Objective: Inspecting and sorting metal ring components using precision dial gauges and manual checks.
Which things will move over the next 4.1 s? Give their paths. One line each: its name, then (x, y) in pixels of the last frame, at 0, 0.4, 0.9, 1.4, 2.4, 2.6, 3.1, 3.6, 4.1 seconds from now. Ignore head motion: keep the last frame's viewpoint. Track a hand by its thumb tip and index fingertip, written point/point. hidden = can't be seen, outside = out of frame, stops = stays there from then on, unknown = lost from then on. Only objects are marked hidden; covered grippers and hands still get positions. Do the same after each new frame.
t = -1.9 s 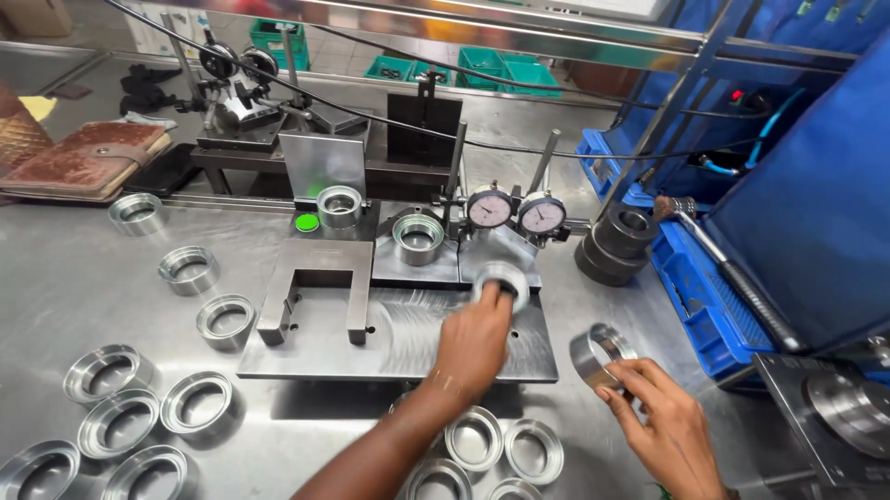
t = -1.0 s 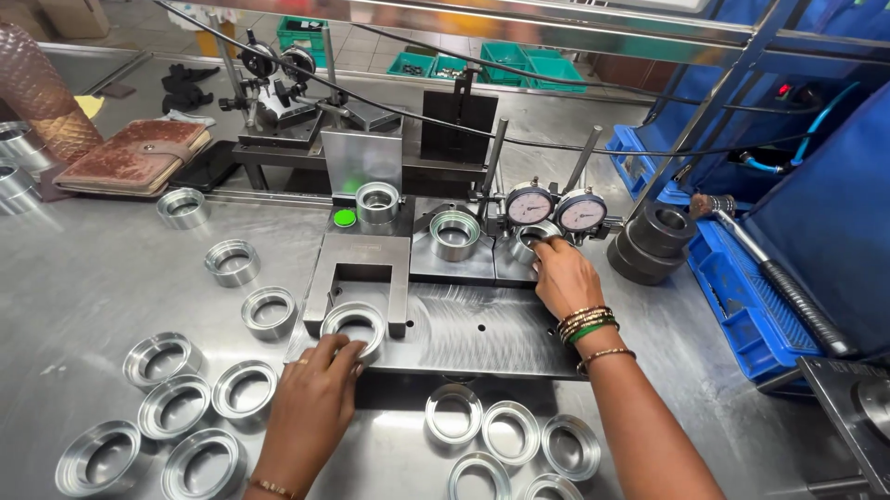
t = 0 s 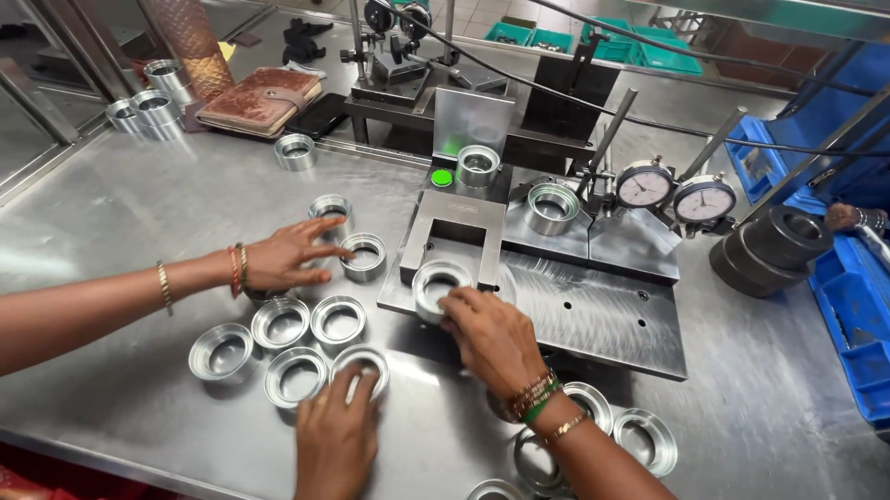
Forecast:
machined steel ring: (360, 372) (348, 284) stops
machined steel ring: (442, 289) (458, 258) (423, 394) (333, 337) (348, 329) stops
machined steel ring: (506, 400) (529, 377) (544, 359) (644, 231) (456, 292) (459, 266) (441, 323) (369, 367) (341, 341)
machined steel ring: hidden hidden hidden hidden hidden hidden (494, 391) (638, 261) (644, 229)
left hand: (379, 400)/(378, 371) (456, 297)/(461, 274) (416, 438)/(416, 409) (358, 389)/(355, 360) (448, 328)/(437, 293) (452, 301)/(444, 271) (443, 363)/(438, 345) (367, 408)/(363, 385) (345, 383)/(343, 363)
right hand: (451, 323)/(446, 306) (500, 416)/(522, 402) (568, 386)/(567, 383) (629, 259)/(630, 246) (497, 359)/(493, 342) (515, 382)/(528, 361) (507, 421)/(507, 404) (632, 286)/(634, 273) (641, 253)/(638, 239)

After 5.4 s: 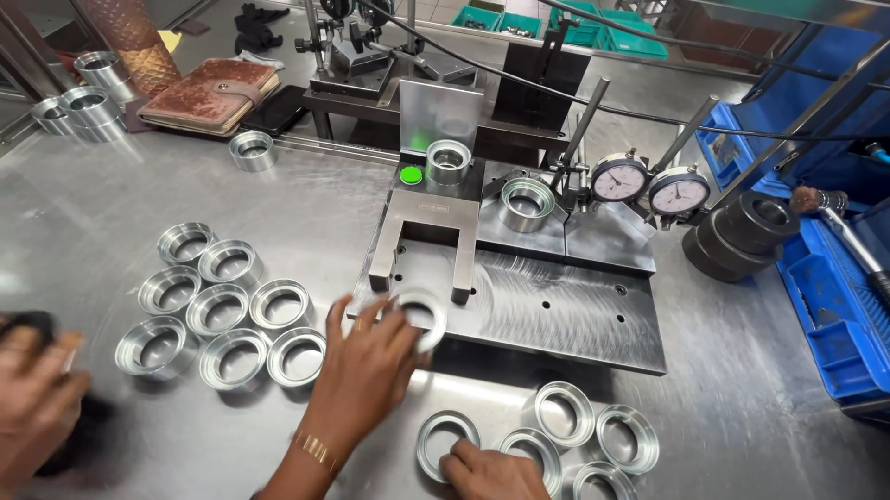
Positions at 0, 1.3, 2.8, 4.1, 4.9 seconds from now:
machined steel ring: (414, 318) (304, 363) (269, 369) stops
machined steel ring: (448, 444) (609, 230) (427, 275) (303, 355) (304, 352)
machined steel ring: (530, 458) (530, 458) (497, 448) (605, 257) (612, 219)
left hand: (422, 359)/(410, 341) (354, 401)/(355, 368) (451, 314)/(429, 297) (319, 396)/(309, 381) (333, 402)/(326, 382)
right hand: (461, 485)/(453, 460) (596, 260)/(602, 243) (499, 495)/(500, 463) (595, 287)/(599, 267) (615, 245)/(611, 224)

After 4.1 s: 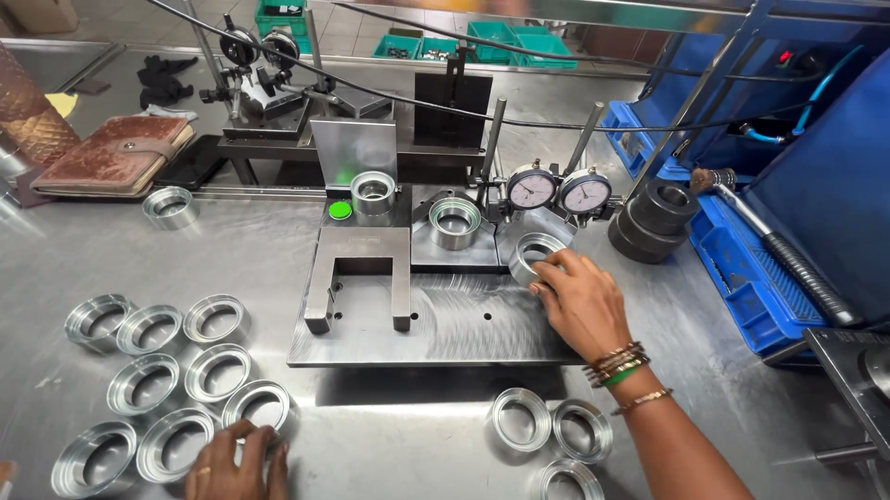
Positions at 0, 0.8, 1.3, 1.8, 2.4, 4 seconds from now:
machined steel ring: (537, 258) (540, 219) (544, 221) (406, 370) (352, 303) (283, 455)
machined steel ring: (520, 419) (520, 419) (520, 419) (520, 419) (520, 418) (546, 229)
left hand: (282, 448)/(269, 435) (300, 452)/(289, 432) (307, 451)/(297, 431) (362, 411)/(339, 373) (372, 328)/(358, 306) (314, 489)/(291, 473)
right hand: (534, 288)/(535, 268) (548, 244)/(541, 225) (546, 247)/(543, 227) (430, 398)/(426, 369) (502, 471)/(513, 435) (550, 251)/(548, 237)

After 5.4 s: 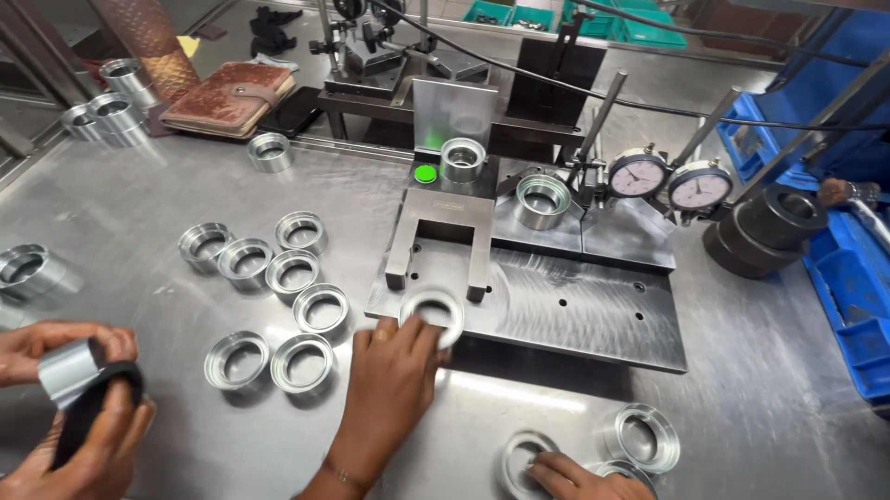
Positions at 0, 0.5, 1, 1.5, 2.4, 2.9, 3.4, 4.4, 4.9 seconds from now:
machined steel ring: (431, 317) (340, 379) (311, 362) (312, 361) (259, 352) stops
machined steel ring: hidden (591, 366) (629, 237) (635, 222) (439, 278) (431, 326) (357, 398) (312, 363) (315, 363)
machined steel ring: (644, 437) (644, 437) (644, 437) (644, 437) (644, 437) (607, 431) (562, 436) (632, 223) (458, 334)
left hand: (442, 354)/(434, 335) (353, 416)/(341, 394) (329, 401)/(320, 374) (328, 402)/(322, 373) (440, 312)/(428, 282) (447, 365)/(429, 347) (372, 437)/(356, 411) (325, 399)/(317, 375) (410, 382)/(393, 342)

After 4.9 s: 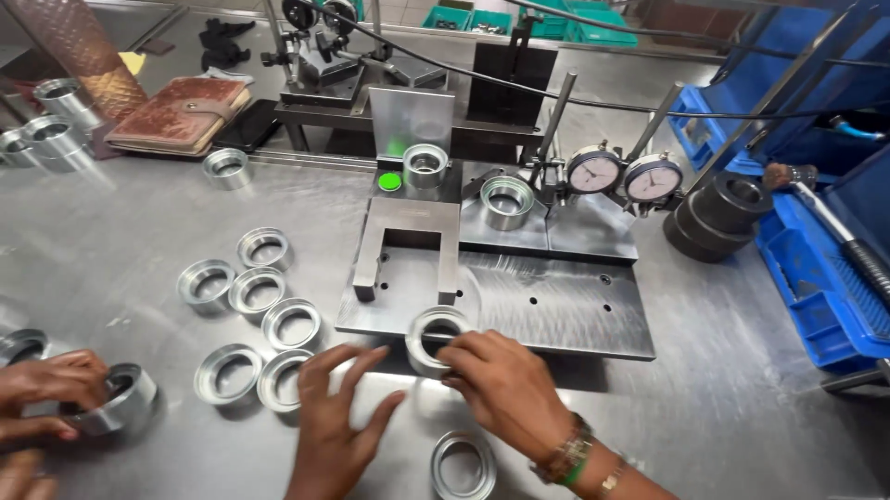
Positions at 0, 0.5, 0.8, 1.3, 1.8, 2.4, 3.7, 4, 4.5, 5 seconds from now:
machined steel ring: (439, 340) (413, 270) (412, 270) (396, 390) (342, 406) (290, 384) stops
machined steel ring: (462, 465) (465, 466) (496, 449) (596, 243) (593, 217) (417, 319) (334, 412) (330, 418) (322, 430) (322, 430)
machined steel ring: hidden hidden hidden hidden hidden hidden (805, 431) (769, 410) (621, 254) (610, 212)
left hand: (394, 394)/(373, 354) (419, 305)/(409, 284) (457, 321)/(426, 287) (430, 424)/(403, 410) (378, 427)/(349, 417) (416, 363)/(409, 326) (733, 470)/(719, 428) (430, 302)/(409, 279) (449, 308)/(428, 281) (452, 307)/(431, 284)
right hand: (451, 378)/(450, 353) (481, 486)/(478, 472) (518, 475)/(523, 477) (586, 272)/(592, 254) (597, 243)/(594, 225) (441, 361)/(429, 338) outside outside (597, 285)/(607, 267) (601, 242)/(598, 221)

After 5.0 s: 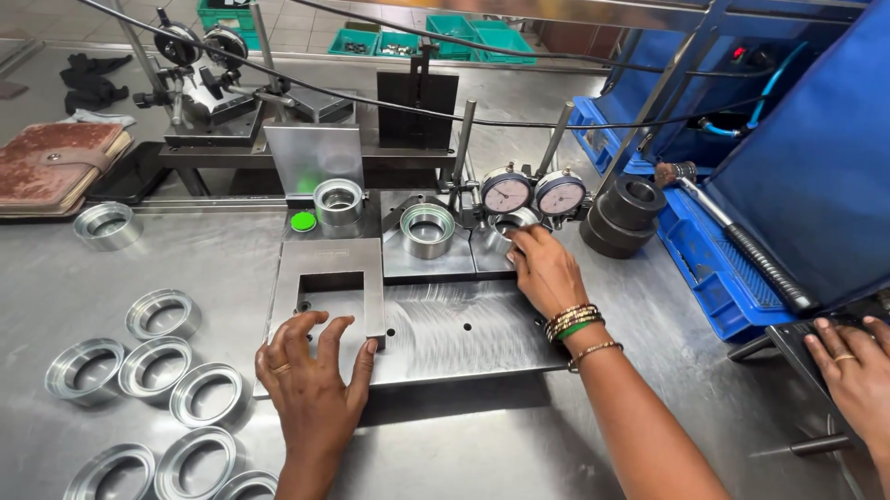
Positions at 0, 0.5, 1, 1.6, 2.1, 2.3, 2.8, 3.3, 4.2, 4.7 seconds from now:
machined steel ring: (515, 226) (407, 382) (322, 357) (342, 373) (311, 481) (254, 475) (205, 489) (205, 489) (205, 489) hidden
machined steel ring: hidden hidden (654, 424) (669, 394) (560, 286) (519, 260) (508, 234) (318, 404) outside hidden
left hand: (373, 345)/(347, 323) (333, 349)/(297, 319) (359, 390)/(322, 332) (372, 405)/(352, 390) outside outside/(266, 489) (307, 487)/(294, 460) (344, 437)/(331, 400) outside (305, 403)/(300, 383)
right hand: (515, 253)/(509, 234) (430, 412)/(430, 387) (467, 406)/(463, 377) (652, 425)/(667, 403) (555, 311)/(561, 292) (512, 285)/(518, 266) (506, 257)/(507, 240) (351, 430)/(344, 406) (735, 382)/(699, 350) (793, 386)/(775, 377)

